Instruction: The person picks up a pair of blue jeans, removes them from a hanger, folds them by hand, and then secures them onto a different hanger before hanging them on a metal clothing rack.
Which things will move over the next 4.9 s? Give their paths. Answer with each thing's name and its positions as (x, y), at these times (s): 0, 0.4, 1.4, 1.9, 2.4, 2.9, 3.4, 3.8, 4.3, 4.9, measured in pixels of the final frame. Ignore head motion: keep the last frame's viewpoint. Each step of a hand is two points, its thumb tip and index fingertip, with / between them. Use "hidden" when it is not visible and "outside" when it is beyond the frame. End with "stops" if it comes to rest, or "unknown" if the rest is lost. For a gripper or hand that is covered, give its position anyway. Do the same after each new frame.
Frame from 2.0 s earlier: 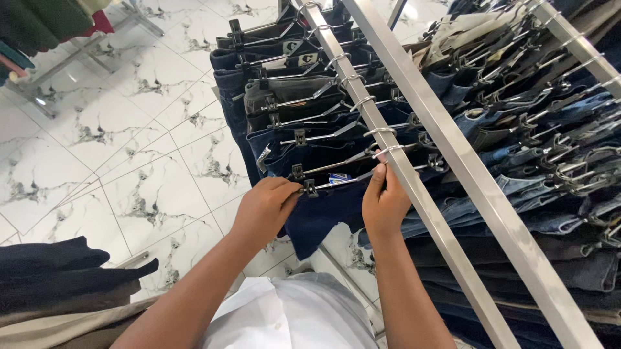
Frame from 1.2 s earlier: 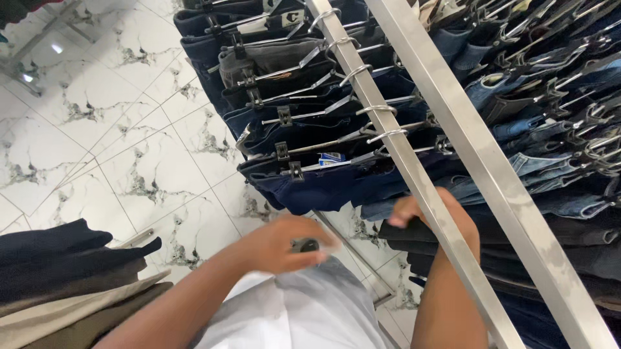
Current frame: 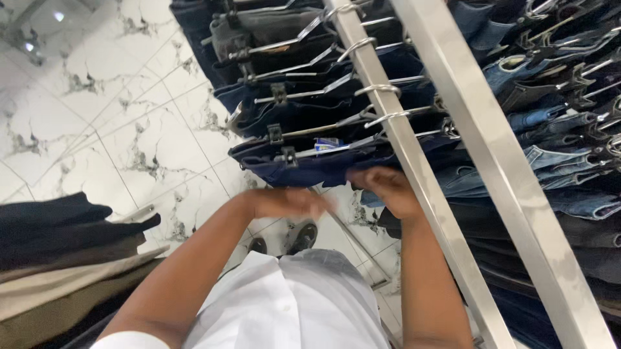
navy trousers on a clip hanger with blue tag: (325, 165) (338, 169) (341, 189) (324, 181) stops
left hand: (313, 210)/(323, 203) (293, 196)/(290, 178) (260, 190)/(268, 184) (272, 219)/(267, 193) (279, 297)/(293, 287) outside outside outside outside outside
right hand: (371, 173)/(365, 178) (450, 145)/(447, 149) (419, 163)/(417, 167) (367, 250)/(367, 234) outside outside outside outside outside outside

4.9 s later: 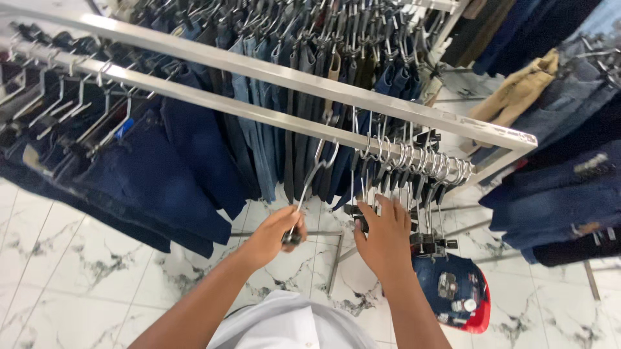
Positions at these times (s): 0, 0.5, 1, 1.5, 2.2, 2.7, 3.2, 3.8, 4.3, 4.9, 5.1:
metal hanger with black clips: (310, 179) (301, 259) outside outside outside outside outside (474, 322) (459, 295) stops
dark blue jeans with brand tags: (448, 286) (448, 286) (448, 286) (448, 286) (448, 286) (452, 278) (450, 293) (409, 286) (413, 287) outside outside
left hand: (298, 212)/(300, 225) (281, 279)/(275, 292) outside outside (414, 290)/(417, 292) (435, 275)/(431, 257) (437, 305)/(428, 304) (398, 297)/(388, 296) (412, 295)/(399, 285) outside outside
right hand: (360, 222)/(361, 206) (309, 286)/(330, 271) outside outside outside outside outside (480, 325)/(478, 329) outside outside outside

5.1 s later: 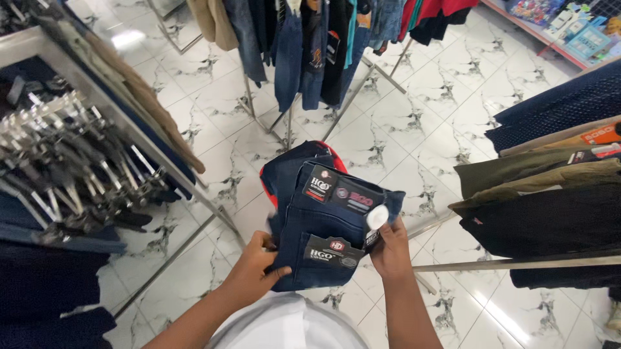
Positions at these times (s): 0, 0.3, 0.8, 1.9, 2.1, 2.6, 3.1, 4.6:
dark blue jeans with brand tags: (328, 231) (306, 238) (273, 235) (235, 249) (239, 266) (279, 291) (275, 276) (223, 252)
left hand: (289, 267)/(275, 273) (257, 257)/(253, 257) (228, 234)/(221, 228) (195, 242)/(200, 244) (226, 251)/(240, 227) (207, 266)/(205, 271) (210, 224)/(223, 216) (215, 232)/(227, 210)
right hand: (380, 221)/(379, 203) (353, 229)/(350, 217) (319, 217)/(320, 216) (268, 285)/(240, 290) (255, 293)/(234, 306) (344, 332)/(323, 311) (350, 327)/(343, 320) (244, 299)/(271, 258)

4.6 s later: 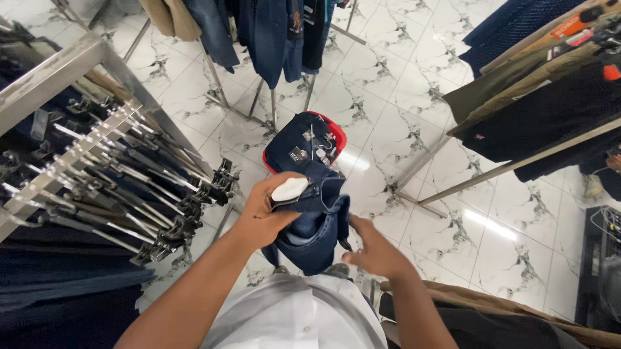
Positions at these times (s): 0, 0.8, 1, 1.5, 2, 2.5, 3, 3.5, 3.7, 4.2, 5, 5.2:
dark blue jeans with brand tags: (310, 221) (348, 199) (375, 196) (364, 191) (341, 188) (345, 186) (349, 204) (349, 203) (347, 203) (350, 201) (350, 197) (343, 194)
left hand: (305, 202)/(306, 180) (341, 242)/(323, 222) (357, 227)/(344, 207) (359, 196)/(348, 190) (365, 199)/(346, 186) (355, 206)/(347, 196) (351, 214)/(339, 205) (350, 220)/(341, 215) (348, 220)/(340, 216) (343, 218)/(336, 213) (319, 195)/(320, 192) (305, 190)/(308, 184)
right hand: (338, 257)/(338, 218) (368, 182)/(385, 215) (385, 154)/(391, 175) (386, 192)/(389, 207) (369, 185)/(372, 189) (409, 166)/(412, 171) (407, 180)/(395, 185) (405, 180)/(386, 196) (397, 192)/(385, 197) (389, 193)/(387, 183) (376, 190)/(397, 143) (391, 173)/(402, 150)

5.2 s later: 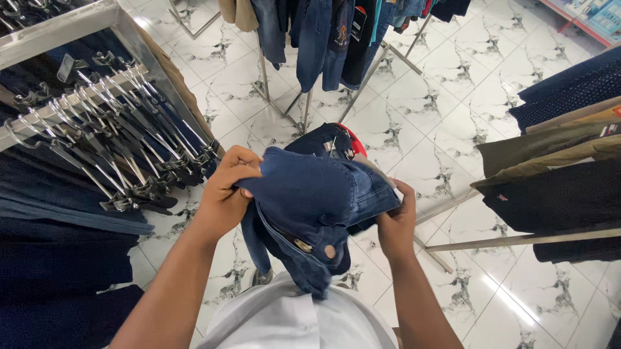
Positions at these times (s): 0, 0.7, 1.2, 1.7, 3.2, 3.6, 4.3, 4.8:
metal hanger with black clips: (334, 144) (334, 144) (334, 144) (334, 144) (334, 144) (334, 144) (334, 144) (332, 157)
dark blue jeans with brand tags: (310, 206) (358, 230) (384, 216) (348, 225) (300, 261) (298, 228) (294, 159) (273, 172)
left hand: (256, 186)/(268, 182) (329, 243)/(306, 213) (295, 206)/(303, 192) (292, 185)/(294, 173) (232, 289)/(248, 277) (244, 195)/(250, 203) (287, 165)/(286, 163) (267, 201)/(266, 191)
right hand: (375, 202)/(394, 183) (427, 203)/(421, 181) (505, 236)/(487, 211) (448, 240)/(439, 238) (355, 304)/(350, 296) (376, 242)/(370, 244) (355, 165)/(346, 172) (321, 177)/(323, 184)

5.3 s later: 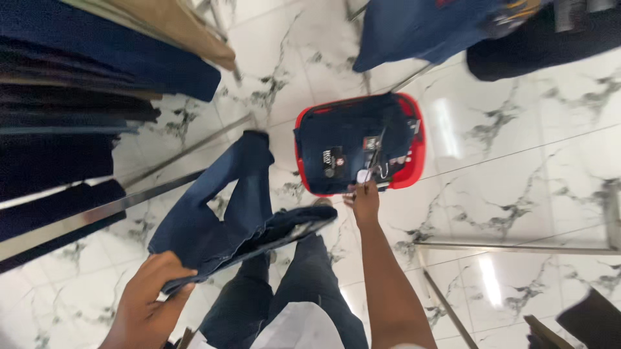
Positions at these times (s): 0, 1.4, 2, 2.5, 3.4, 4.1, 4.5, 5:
metal hanger with black clips: (376, 158) outside outside outside outside hidden hidden outside
dark blue jeans with brand tags: (238, 221) outside outside outside outside outside outside outside
left hand: (191, 284)/(194, 277) outside outside outside outside unknown
right hand: (359, 184)/(358, 186) outside outside outside outside outside/(173, 296) outside outside

